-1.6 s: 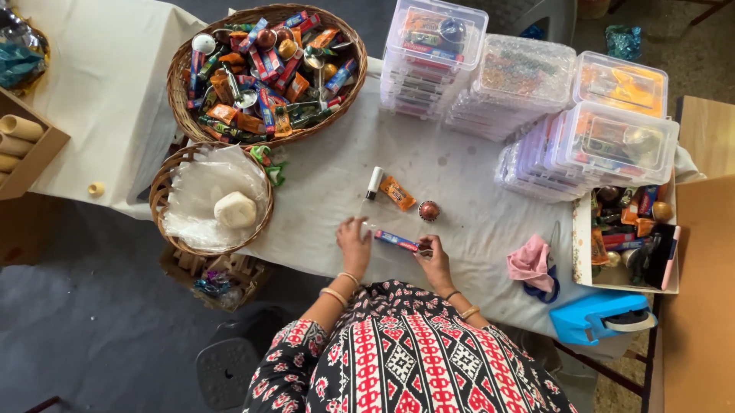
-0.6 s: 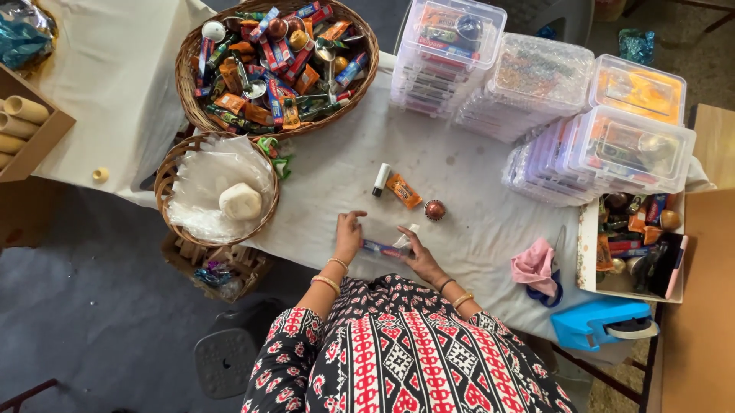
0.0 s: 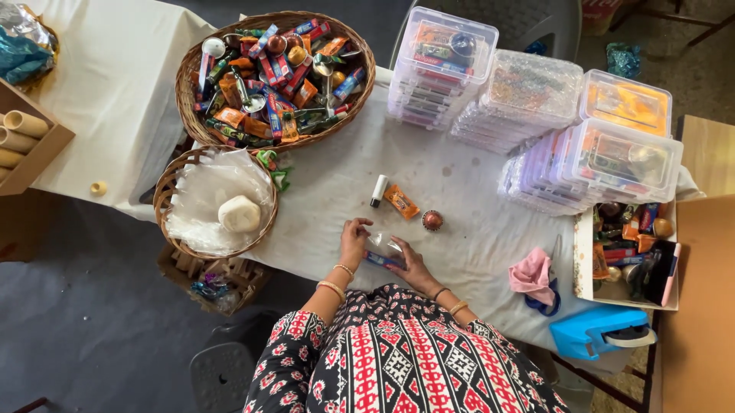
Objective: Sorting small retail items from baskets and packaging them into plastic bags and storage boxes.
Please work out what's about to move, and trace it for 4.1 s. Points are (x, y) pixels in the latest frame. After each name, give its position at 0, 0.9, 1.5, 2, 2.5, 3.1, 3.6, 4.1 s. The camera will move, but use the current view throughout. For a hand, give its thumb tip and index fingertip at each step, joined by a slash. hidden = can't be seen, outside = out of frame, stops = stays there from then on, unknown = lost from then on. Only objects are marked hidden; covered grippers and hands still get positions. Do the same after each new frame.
blue and red small pack: (385, 259) (381, 249) (381, 249) (381, 249) (382, 246) stops
orange sachet: (401, 202) (400, 201) (444, 239) (402, 239) (377, 231) (372, 215) stops
white tube with black cap: (379, 192) (379, 192) (379, 192) (379, 192) (379, 192) (379, 192) (395, 189) (431, 243)
small clear plastic bag: (385, 249) (381, 238) (385, 238) (384, 240) (382, 234) stops
left hand: (365, 234)/(371, 225) (362, 239)/(353, 213) stops
right hand: (387, 268)/(391, 235) (406, 215)/(410, 190) (451, 249)/(455, 239) (414, 245)/(412, 233) (397, 239)/(395, 226) (416, 204)/(408, 190) (395, 196)/(391, 184) (439, 244)/(444, 239)

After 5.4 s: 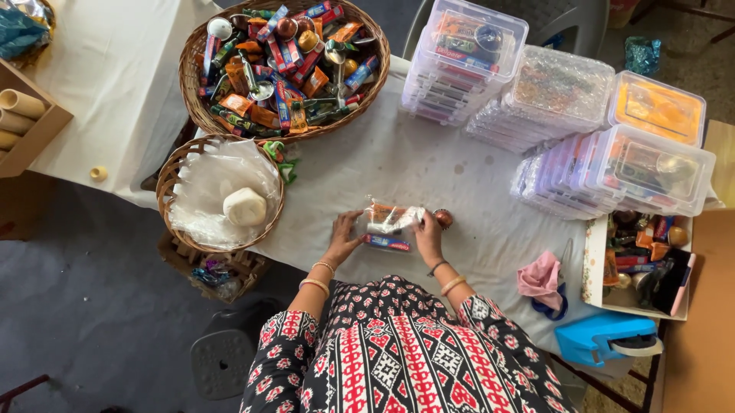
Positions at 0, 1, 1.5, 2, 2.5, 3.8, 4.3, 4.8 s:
blue and red small pack: (388, 243) (388, 243) (388, 243) (388, 243) (388, 243) (378, 247) (432, 226) (432, 226)
orange sachet: (388, 213) (388, 213) (388, 213) (388, 213) (388, 213) (375, 217) (432, 198) (432, 198)
white tube with black cap: (388, 227) (377, 227) (377, 227) (377, 227) (377, 227) (373, 231) (431, 214) (431, 214)
shiny brown ball: (443, 218) (441, 217) (426, 238) (403, 220) (396, 219) (394, 224) (454, 207) (454, 207)
small clear plastic bag: (390, 227) (383, 227) (383, 225) (385, 226) (382, 224) (381, 229) (435, 213) (435, 213)
left hand: (367, 239)/(363, 211) (366, 235)/(363, 211) (365, 235)/(362, 210) (366, 235)/(362, 211) (367, 236)/(362, 211) (365, 247)/(361, 216) (368, 251)/(367, 218) (373, 250)/(376, 220)
right hand: (413, 223)/(415, 214) (428, 232)/(433, 222) (418, 248)/(429, 228) (408, 231)/(415, 221) (408, 222)/(408, 218) (411, 219)/(415, 218) (472, 203)/(473, 200) (460, 281)/(474, 263)

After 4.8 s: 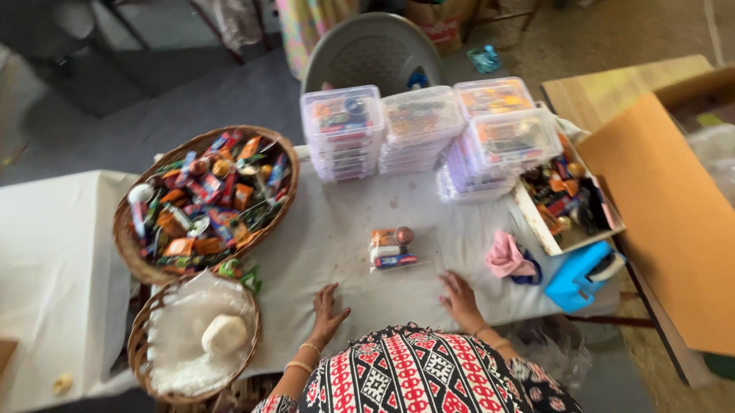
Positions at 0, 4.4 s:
left hand: (350, 311)/(338, 283) (375, 334)/(353, 310)
right hand: (439, 295)/(440, 273) outside

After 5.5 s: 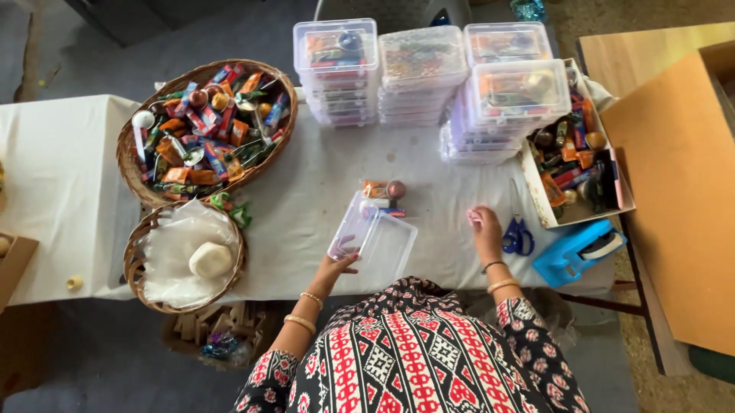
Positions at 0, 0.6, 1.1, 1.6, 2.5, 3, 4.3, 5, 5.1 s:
blue and red small pack: (388, 213) (388, 213) (388, 213) (388, 213) (388, 213) (388, 213) (425, 208) (370, 239) (371, 237)
orange sachet: (374, 188) (374, 188) (374, 188) (374, 188) (374, 188) (374, 188) (411, 180) (348, 217) hidden
white tube with black cap: (378, 203) (378, 203) (378, 203) (378, 203) (378, 203) (378, 203) (415, 195) (359, 229) (361, 229)
shiny brown ball: (395, 189) (395, 189) (395, 189) (395, 189) (395, 189) (398, 187) (426, 185) (367, 213) (366, 212)
small clear plastic bag: (382, 197) (382, 197) (382, 197) (382, 197) (382, 197) (386, 197) (420, 194) (363, 226) (364, 226)
clear hinged plastic box: (373, 239) (366, 233) (376, 236) (380, 231) (352, 226) (342, 225) (364, 216) stops
pink cloth: (474, 217) (370, 200) (397, 227) (384, 249) (436, 209) (448, 213) stops
left hand: (354, 253)/(352, 237) (370, 259)/(374, 233) (361, 252)/(366, 229) (359, 250)/(362, 227) (326, 237)/(329, 225) (339, 265)/(311, 233) (348, 251)/(335, 219) (350, 241)/(338, 215) (356, 240)/(348, 210)
right hand: (473, 221)/(475, 211) (377, 222)/(371, 215) (409, 242)/(403, 236) (399, 260)/(390, 260) (458, 215)/(462, 199) (406, 187)/(420, 177) (444, 196)/(445, 191) (388, 214)/(385, 212) (386, 214)/(385, 209)

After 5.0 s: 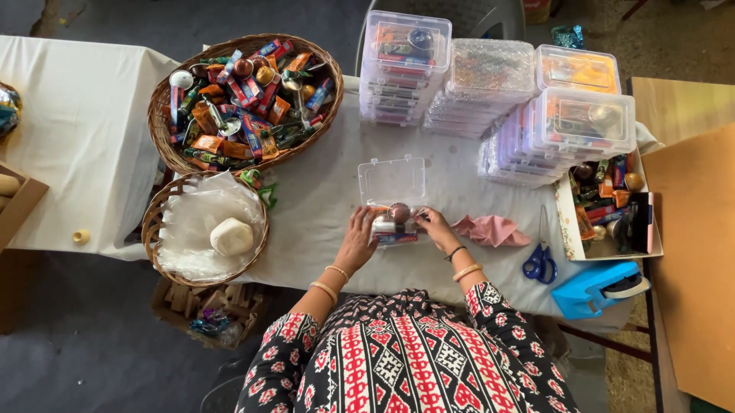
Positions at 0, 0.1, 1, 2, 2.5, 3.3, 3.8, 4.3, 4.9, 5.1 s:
orange sachet: (380, 212) hidden hidden (397, 211) stops
shiny brown ball: (399, 212) (397, 211) (413, 210) hidden hidden (416, 217) stops
small clear plastic bag: (393, 225) (394, 224) (408, 221) (401, 224) stops
clear hinged plastic box: (393, 212) (393, 212) (393, 212) (393, 212) (393, 212) (397, 211) (398, 215) (401, 224) stops
left hand: (377, 237)/(371, 209) (383, 238)/(382, 206) (397, 237)/(402, 207) (388, 242)/(387, 206) (381, 241)/(388, 205) (386, 240)/(391, 209) (384, 205)/(359, 176) (381, 266)/(386, 229) (385, 253)/(386, 231) (383, 252)/(385, 232)
right hand: (414, 217)/(412, 214) (413, 216)/(413, 211) (429, 223)/(432, 201) (418, 219)/(408, 205) (420, 218)/(410, 203) (429, 228)/(429, 212) (435, 230)/(443, 216) (440, 230)/(439, 225) (425, 239)/(434, 225) (420, 247)/(427, 219)

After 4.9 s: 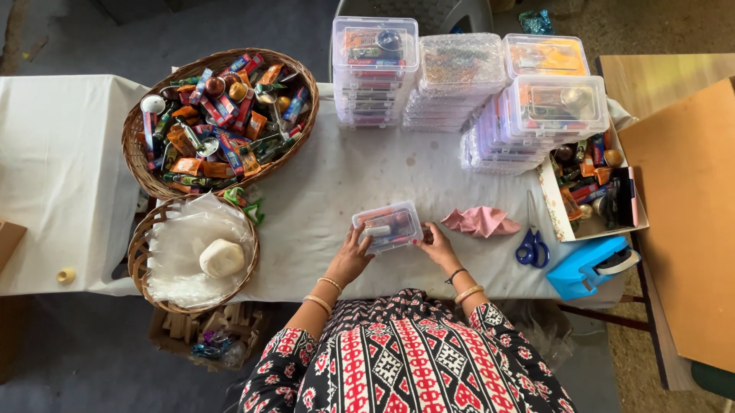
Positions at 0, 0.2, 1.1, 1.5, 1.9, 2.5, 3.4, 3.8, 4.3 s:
blue and red small pack: (393, 242) (393, 242) (393, 242) (389, 247) (390, 273) (407, 249) hidden hidden hidden
orange sachet: (377, 217) (377, 217) (377, 217) (378, 224) (384, 247) (399, 224) hidden hidden hidden
white tube with black cap: (380, 231) (380, 231) (380, 231) (381, 235) (385, 260) (396, 236) hidden hidden hidden
shiny brown ball: (401, 218) (401, 218) (401, 218) (403, 227) (408, 256) (423, 229) hidden hidden hidden
small clear plastic bag: (388, 228) (388, 228) (388, 228) (388, 235) (392, 259) (408, 237) hidden hidden hidden
clear hinged plastic box: (387, 227) (386, 228) (386, 229) (388, 233) (392, 258) (407, 234) (536, 39) (542, 48) (542, 50)
left hand: (374, 257)/(372, 236) (372, 257)/(372, 236) (376, 259)/(371, 237) (369, 242)/(357, 225) (369, 261)/(363, 239) (377, 246)/(371, 224) (519, 43)/(500, 29) (521, 56)/(501, 48) (520, 57)/(503, 48)
right hand: (413, 238)/(420, 223) (408, 247)/(411, 219) (407, 247)/(407, 225) (412, 246)/(423, 241) (418, 277)/(426, 268) (456, 257)/(454, 255) (482, 259)/(479, 257) stops

